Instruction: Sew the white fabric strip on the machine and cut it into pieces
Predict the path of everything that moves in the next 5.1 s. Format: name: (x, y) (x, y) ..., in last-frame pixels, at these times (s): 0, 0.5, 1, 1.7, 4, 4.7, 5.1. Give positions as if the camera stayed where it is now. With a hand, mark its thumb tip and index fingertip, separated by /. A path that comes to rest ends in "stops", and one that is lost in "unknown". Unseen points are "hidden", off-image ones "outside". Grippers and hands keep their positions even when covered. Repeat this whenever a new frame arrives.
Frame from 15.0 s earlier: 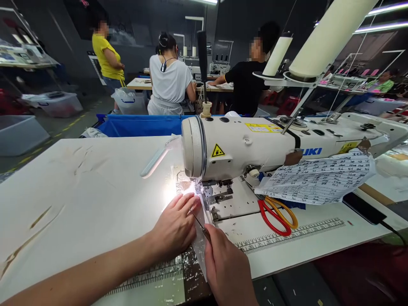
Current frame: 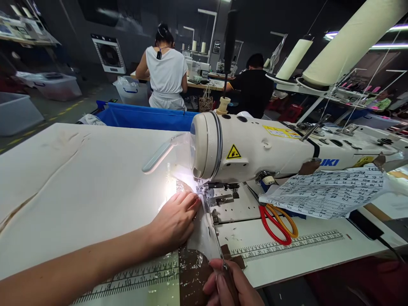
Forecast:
wooden-handled awl: hidden hidden (221, 237) (209, 218) hidden hidden hidden
white fabric piece: (203, 241) (201, 250) (208, 241) (201, 228) (204, 243) (208, 272) (204, 265)
narrow white strip: (213, 236) (213, 238) hidden hidden (218, 263) (211, 226) (212, 224)
left hand: (191, 217)/(201, 209) (192, 201)/(197, 203) (198, 197)/(196, 202) (202, 198)/(197, 201) (185, 213)/(203, 204) (193, 207)/(202, 207) (193, 204)/(200, 202)

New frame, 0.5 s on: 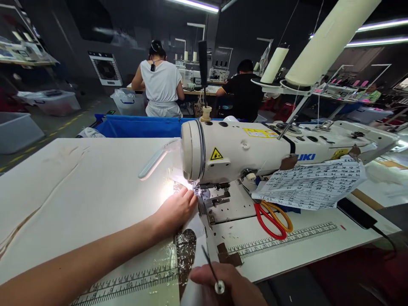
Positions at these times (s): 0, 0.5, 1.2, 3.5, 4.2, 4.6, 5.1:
wooden-handled awl: hidden (217, 236) (205, 219) hidden hidden hidden (218, 238)
white fabric piece: (200, 251) (205, 240) (197, 228) (202, 243) (206, 270) (202, 263) (200, 254)
narrow white strip: (210, 238) hidden hidden (215, 261) (207, 226) (208, 224) hidden
left hand: (189, 203)/(194, 205) (194, 199)/(193, 205) (197, 199)/(193, 203) (183, 216)/(199, 205) (190, 209)/(198, 209) (189, 206)/(196, 204) (186, 208)/(196, 203)

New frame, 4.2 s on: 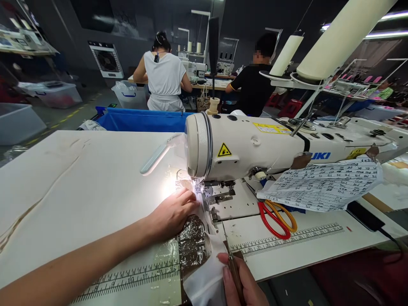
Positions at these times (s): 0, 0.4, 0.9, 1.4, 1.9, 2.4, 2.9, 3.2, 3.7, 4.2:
wooden-handled awl: hidden hidden (220, 236) (216, 229) (204, 232) (214, 232) (211, 219) stops
white fabric piece: (208, 268) (204, 261) (202, 251) (199, 245) (188, 244) (193, 233) (193, 226) stops
left hand: (192, 206)/(200, 206) (191, 203)/(199, 201) (188, 204)/(198, 199) (189, 206)/(198, 202) (193, 206)/(194, 204) (192, 195)/(194, 201) (194, 195)/(193, 200) stops

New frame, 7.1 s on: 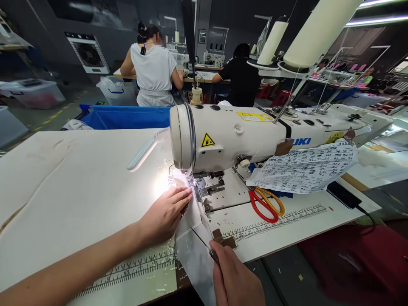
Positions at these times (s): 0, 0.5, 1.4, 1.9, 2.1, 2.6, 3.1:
wooden-handled awl: (212, 253) (210, 239) (201, 228) (196, 218) (199, 228) (215, 244) (233, 242)
white fabric piece: (194, 251) (197, 243) (195, 230) (190, 221) (184, 225) (193, 221) (187, 202)
narrow white strip: (206, 226) (206, 226) (206, 226) (206, 226) (206, 226) (206, 226) (210, 249)
left hand: (182, 207)/(196, 197) (188, 209)/(196, 197) (187, 219)/(195, 201) (183, 204)/(191, 194) (181, 200)/(189, 191) (189, 217)/(196, 201) (190, 218)/(196, 201)
right hand: (221, 262)/(210, 243) (219, 250)/(207, 233) (211, 236)/(198, 223) (205, 226)/(195, 215) (203, 236)/(194, 224) (218, 250)/(210, 236) (231, 248)/(225, 237)

